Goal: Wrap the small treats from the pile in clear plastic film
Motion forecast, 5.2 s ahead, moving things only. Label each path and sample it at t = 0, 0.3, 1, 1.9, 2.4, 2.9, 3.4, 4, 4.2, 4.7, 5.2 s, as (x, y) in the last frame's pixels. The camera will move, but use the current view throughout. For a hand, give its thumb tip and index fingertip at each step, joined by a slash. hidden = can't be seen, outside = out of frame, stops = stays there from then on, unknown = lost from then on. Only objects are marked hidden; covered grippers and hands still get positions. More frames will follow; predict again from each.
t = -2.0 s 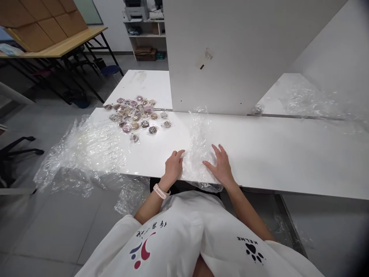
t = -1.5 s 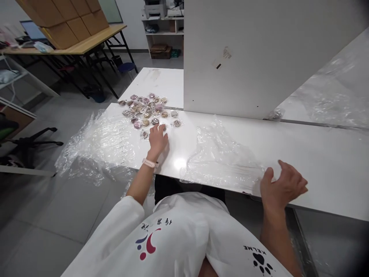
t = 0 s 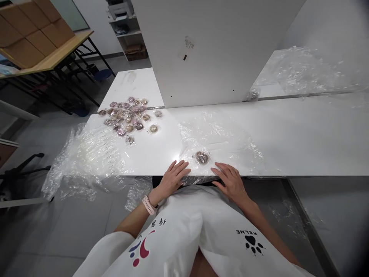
clear plastic film sheet: (216, 146) (214, 147) (219, 143) (211, 145) (211, 146) (212, 149) (192, 142) (201, 147) (206, 144) (198, 138) (270, 103)
dark brown packaged treat: (201, 158) (201, 158) (210, 153) (209, 154) (211, 147) (210, 149) (198, 148) (205, 146) (207, 145) (198, 137) (270, 103)
left hand: (186, 180)/(192, 170) (184, 167)/(188, 167) (203, 162)/(210, 151) (194, 149)/(194, 151) (205, 152)/(210, 143) (207, 159)/(210, 144) (171, 156)/(167, 152) (207, 160)/(208, 151) (203, 143)/(202, 141) (191, 142)/(189, 136) (174, 159)/(173, 151)
right hand: (215, 179)/(211, 170) (218, 174)/(216, 175) (220, 161)/(213, 155) (222, 157)/(220, 157) (217, 145)/(221, 150) (234, 154)/(229, 152) (200, 157)/(194, 147) (207, 152)/(207, 154) (213, 139)/(212, 137) (204, 139)/(204, 137) (282, 95)/(276, 96)

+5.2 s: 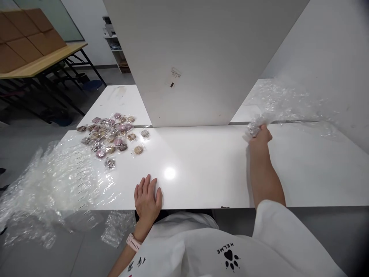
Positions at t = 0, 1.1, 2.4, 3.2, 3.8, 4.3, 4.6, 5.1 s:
clear plastic film sheet: hidden (288, 138) (214, 169) (207, 172) (210, 170) (210, 170) (206, 172) (212, 162)
golden packaged treat: (138, 150) (138, 150) (138, 148) (155, 175) (177, 210) (163, 205) (163, 205) (185, 178)
grey-purple packaged treat: (110, 164) (110, 164) (110, 164) (143, 177) (182, 193) (174, 192) stops
left hand: (158, 189)/(157, 179) (158, 188)/(156, 178) (137, 152)/(142, 147) (113, 161)/(118, 157) (176, 203)/(191, 195) (156, 189)/(164, 172) (154, 214)/(159, 197) (172, 158)/(173, 158)
right hand: (263, 124)/(258, 124) (247, 154)/(245, 157) (190, 182)/(188, 171) (188, 215)/(185, 198) (195, 212)/(192, 202) (183, 209)/(175, 205) (191, 208)/(187, 210) (204, 173)/(206, 173)

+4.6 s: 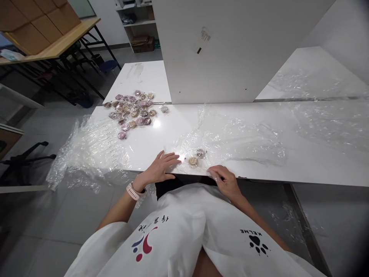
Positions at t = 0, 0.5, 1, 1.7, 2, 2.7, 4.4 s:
golden packaged treat: (193, 162) (207, 146) (207, 144) (206, 151) (206, 147) (217, 140) hidden
grey-purple packaged treat: (201, 154) (201, 154) (211, 145) (213, 152) (214, 151) (220, 142) hidden
left hand: (176, 175)/(180, 163) (192, 131)/(193, 132) (196, 146)/(204, 140) (200, 157)/(205, 149) (205, 138)/(201, 140) (210, 138)/(215, 132) (192, 158)/(193, 147)
right hand: (211, 172)/(207, 174) (223, 146)/(225, 147) (217, 152)/(213, 144) (219, 163)/(218, 154) (223, 146)/(224, 148) (218, 151)/(217, 146) (255, 92)/(259, 83)

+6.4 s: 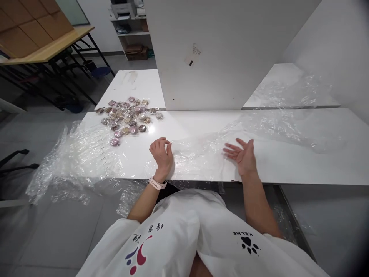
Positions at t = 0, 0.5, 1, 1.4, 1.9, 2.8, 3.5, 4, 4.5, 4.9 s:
clear plastic film sheet: (199, 156) (204, 160) (202, 158) (198, 160) (202, 167) (193, 142) (191, 144) (193, 138) (200, 149) (203, 150)
pink packaged treat: hidden hidden hidden hidden (155, 147) (190, 145) (192, 152) (191, 151) (195, 162) (197, 162)
dark brown packaged treat: (142, 128) hidden hidden hidden (149, 146) hidden (182, 157) (183, 154) (186, 162) (186, 161)
left hand: (169, 141)/(170, 144) (155, 136)/(151, 131) (155, 136)/(156, 135) (148, 138)/(152, 134) (158, 147)/(154, 142) (181, 160)/(196, 154) (166, 156)/(166, 157) (184, 162)/(187, 152) (182, 159)/(178, 158) (181, 168)/(184, 163)
right hand: (247, 139)/(233, 137) (240, 151)/(244, 140) (209, 145)/(208, 135) (204, 144)/(198, 147) (204, 159)/(204, 161) (207, 163)/(204, 149) (216, 145)/(215, 148) (192, 155)/(188, 147) (198, 159)/(198, 155) (204, 168)/(199, 161)

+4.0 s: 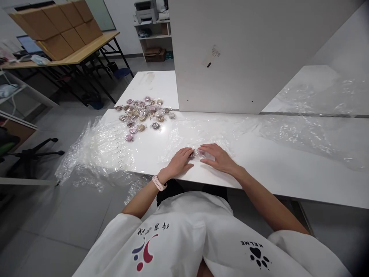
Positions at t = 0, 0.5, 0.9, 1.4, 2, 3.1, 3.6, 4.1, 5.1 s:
clear plastic film sheet: (205, 140) (211, 151) (214, 152) (213, 150) (221, 150) (210, 176) (311, 100) hidden hidden
pink packaged treat: (201, 152) (205, 164) (206, 165) (208, 152) (208, 147) hidden hidden hidden hidden
dark brown packaged treat: (193, 155) (195, 163) (196, 162) (198, 153) (201, 142) hidden hidden hidden hidden
clear plastic film sheet: hidden hidden hidden hidden hidden (319, 134) (319, 134) (302, 133) (212, 156)
left hand: (193, 162)/(197, 153) (192, 160)/(188, 158) (190, 169)/(193, 164) (189, 148)/(193, 144) (197, 141)/(201, 140) (215, 163)/(213, 165) (189, 162)/(191, 156) (189, 162)/(192, 155) (192, 131)/(192, 132)
right hand: (203, 157)/(199, 148) (208, 161)/(208, 157) (214, 171)/(209, 163) (217, 146)/(215, 143) (208, 159)/(207, 149) (212, 183)/(204, 169) (307, 95)/(305, 95) (262, 117)/(269, 109) (260, 132)/(263, 130)

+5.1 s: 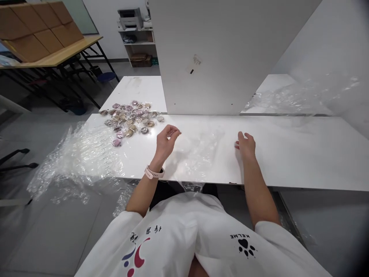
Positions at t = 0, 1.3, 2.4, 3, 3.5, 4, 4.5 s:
clear plastic film sheet: (199, 154) (206, 161) (206, 152) (206, 150) (202, 150) (198, 149) (198, 154)
dark silvery packaged treat: (144, 130) (144, 130) (161, 122) (213, 163) (213, 163) (203, 164) (196, 165)
left hand: (180, 132)/(180, 133) (185, 148)/(185, 140) (161, 126)/(162, 117) (200, 199)/(203, 173) (173, 158)/(172, 161) (196, 172)/(205, 163) (192, 165)/(190, 158)
right hand: (240, 131)/(243, 130) (208, 148)/(209, 141) (206, 135)/(206, 128) (225, 178)/(220, 155) (221, 168)/(222, 175) (222, 151)/(224, 154) (207, 164)/(207, 170)

